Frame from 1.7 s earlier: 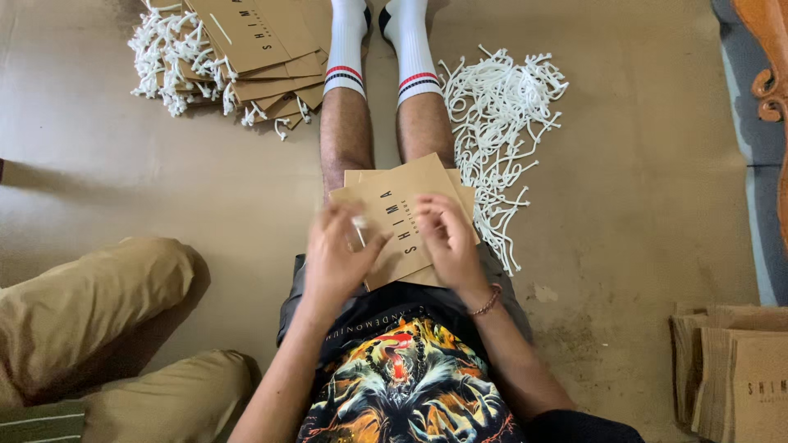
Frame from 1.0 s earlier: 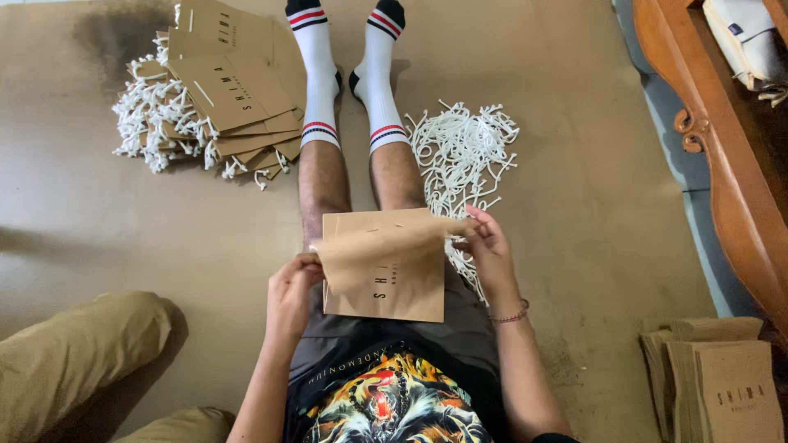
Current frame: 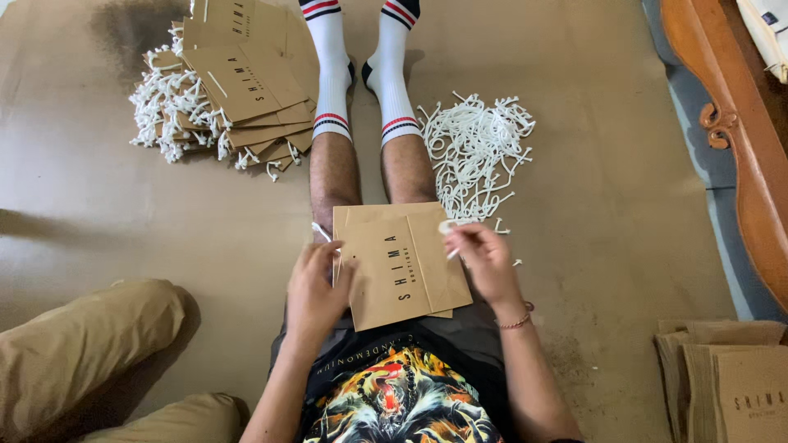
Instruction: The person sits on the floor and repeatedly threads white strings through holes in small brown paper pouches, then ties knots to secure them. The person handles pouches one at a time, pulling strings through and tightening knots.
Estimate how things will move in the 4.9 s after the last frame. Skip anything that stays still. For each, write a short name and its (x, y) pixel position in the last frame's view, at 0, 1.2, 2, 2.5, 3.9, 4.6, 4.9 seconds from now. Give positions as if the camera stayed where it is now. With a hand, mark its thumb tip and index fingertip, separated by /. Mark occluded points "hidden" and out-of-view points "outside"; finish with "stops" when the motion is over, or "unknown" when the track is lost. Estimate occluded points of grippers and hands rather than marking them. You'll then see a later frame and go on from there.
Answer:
white string: (449, 236) (418, 261) (417, 257) (415, 255) (424, 264) (372, 247) (370, 254)
left hand: (352, 262)/(342, 243) (361, 279)/(354, 256) (343, 273)/(343, 263) (347, 268)/(345, 258) (355, 266)/(355, 267) (351, 258)/(364, 247) (351, 263)/(362, 246)
right hand: (457, 239)/(451, 231) (360, 280)/(360, 275) (365, 257)/(368, 256) (361, 255)/(364, 254) (366, 268)/(359, 260) (371, 261)/(365, 230) (372, 252)/(368, 246)

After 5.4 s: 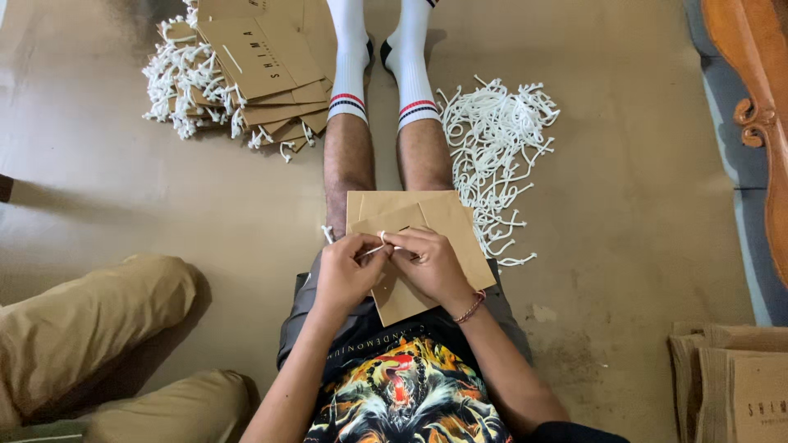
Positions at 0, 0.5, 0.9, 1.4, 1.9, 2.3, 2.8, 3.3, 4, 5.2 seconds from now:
brown paper pouch: (421, 256) (425, 256) (427, 255) (426, 258) (415, 248) (419, 247) (420, 247) (417, 249) (419, 245) (422, 235)
white string: (380, 242) (377, 239) (384, 245) (371, 251) (425, 224) (387, 246) (388, 244) (387, 248) (385, 247) (393, 240)
left hand: (385, 253)/(384, 247) (375, 241)/(380, 240) (390, 254)/(387, 248) (372, 252)/(367, 248) (369, 250)/(353, 236) (376, 244)/(395, 246) (382, 260)/(369, 233) (359, 274)/(356, 264) (372, 272)/(376, 268) (361, 266)/(368, 261)
right hand: (386, 250)/(375, 240) (385, 242)/(378, 237) (396, 244)/(391, 244) (376, 274)/(379, 248) (462, 235)/(461, 214) (390, 263)/(388, 255) (384, 263)/(385, 257) (386, 274)/(386, 272) (383, 281)/(379, 281) (396, 269)/(381, 252)

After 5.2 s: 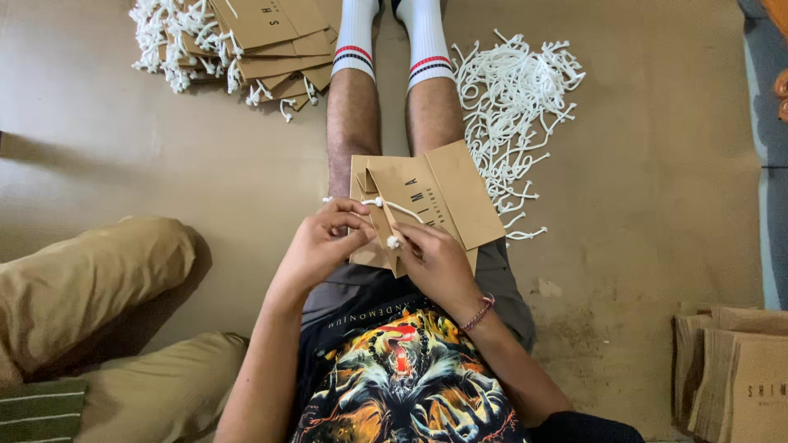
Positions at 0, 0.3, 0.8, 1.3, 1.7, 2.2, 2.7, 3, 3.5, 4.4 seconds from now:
brown paper pouch: (433, 207) (433, 208) (431, 206) (430, 208) (425, 204) (427, 206) (411, 206) (408, 213) (415, 211) (427, 215)
white string: (401, 212) (401, 214) (360, 228) (390, 227) (392, 222) (395, 216) (397, 228) (380, 224) (370, 231) (359, 206)
left hand: (366, 238)/(374, 233) (393, 252)/(392, 240) (337, 208)/(342, 202) (385, 228)/(384, 214) (398, 231)/(397, 224) (397, 224)/(399, 219) (409, 230)/(400, 233) (403, 225)/(395, 232) (364, 221)/(361, 210) (372, 251)/(373, 244)
right hand: (404, 242)/(389, 224) (401, 248)/(384, 228) (394, 257)/(384, 236) (413, 226)/(402, 224) (398, 232)/(390, 219) (405, 222)/(400, 213) (422, 222)/(420, 225) (377, 249)/(375, 228) (382, 248)/(381, 227) (383, 253)/(389, 254)

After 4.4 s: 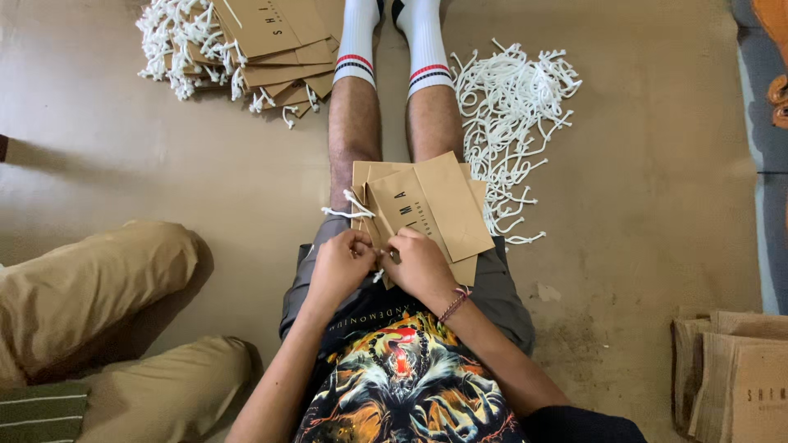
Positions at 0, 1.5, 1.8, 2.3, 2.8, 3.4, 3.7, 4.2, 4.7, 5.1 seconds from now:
brown paper pouch: (426, 218) (266, 18) stops
brown paper pouch: (463, 266) (414, 222) (414, 224) (425, 244) (427, 243) (428, 243) (432, 241) stops
white string: (359, 209) (227, 17) stops
white string: hidden (511, 223) (516, 213) (435, 217) (444, 231) (450, 234) stops
left hand: (372, 254)/(373, 247) (370, 222)/(368, 210) (365, 224)/(355, 201) (390, 255)/(369, 260) (402, 241)/(402, 231) (385, 246)/(374, 231) (368, 235)/(367, 222) (370, 226)/(374, 221) (380, 233)/(383, 227) (382, 233)/(380, 231)
right hand: (383, 255)/(389, 257) (511, 229)/(519, 232) (522, 214)/(521, 193) (441, 220)/(433, 209) (411, 242)/(410, 227) (396, 243)/(393, 242) (390, 227)/(393, 225) (385, 230)/(384, 230) (394, 242)/(386, 231) (395, 242)/(385, 231)

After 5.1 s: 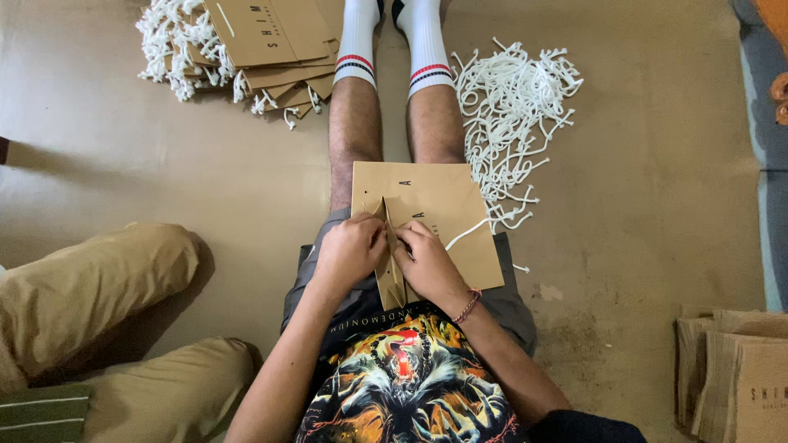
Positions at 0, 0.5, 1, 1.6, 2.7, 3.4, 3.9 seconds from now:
white string: (456, 239) (383, 231) (403, 236) (393, 227) (398, 222) (410, 224) (399, 221)
left hand: (383, 234)/(382, 232) (357, 218)/(362, 212) (390, 237)/(391, 214) (398, 232)/(392, 230) (402, 230)/(403, 223) (408, 233)/(407, 228) (410, 222)/(406, 221)
right hand: (397, 243)/(387, 233) (386, 242)/(386, 233) (398, 233)/(395, 234) (399, 232)/(392, 225) (409, 225)/(408, 222) (418, 221)/(417, 224) (422, 215)/(416, 215)

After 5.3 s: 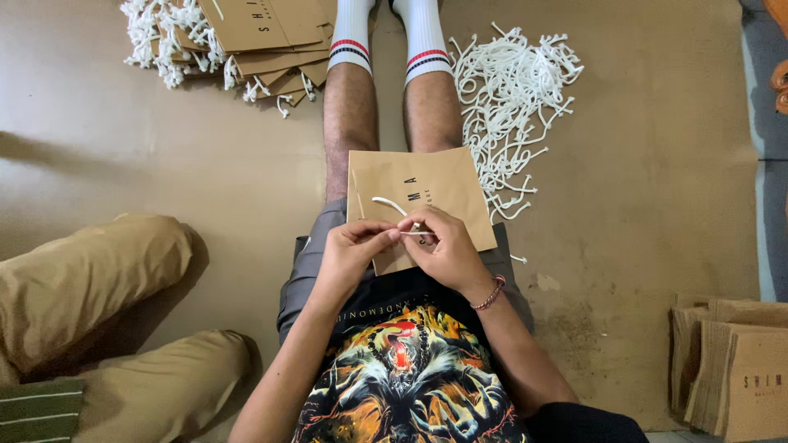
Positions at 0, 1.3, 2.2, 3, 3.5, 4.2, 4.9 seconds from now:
brown paper pouch: (424, 209) (425, 206) (425, 196) (421, 197) (420, 203) (410, 200) (400, 201)
white string: (400, 214) (393, 213) (374, 220) (397, 223) (403, 217) (399, 224) (365, 214)
left hand: (399, 232)/(396, 223) (371, 237)/(382, 229) (363, 222)/(370, 221) (388, 219)/(386, 214) (398, 225)/(399, 225) (409, 233)/(406, 225) (361, 228)/(343, 224)
right hand: (401, 236)/(398, 225) (388, 248)/(384, 246) (387, 255)/(382, 236) (402, 231)/(388, 223) (402, 220)/(397, 220) (420, 222)/(417, 221) (454, 198)/(460, 176)

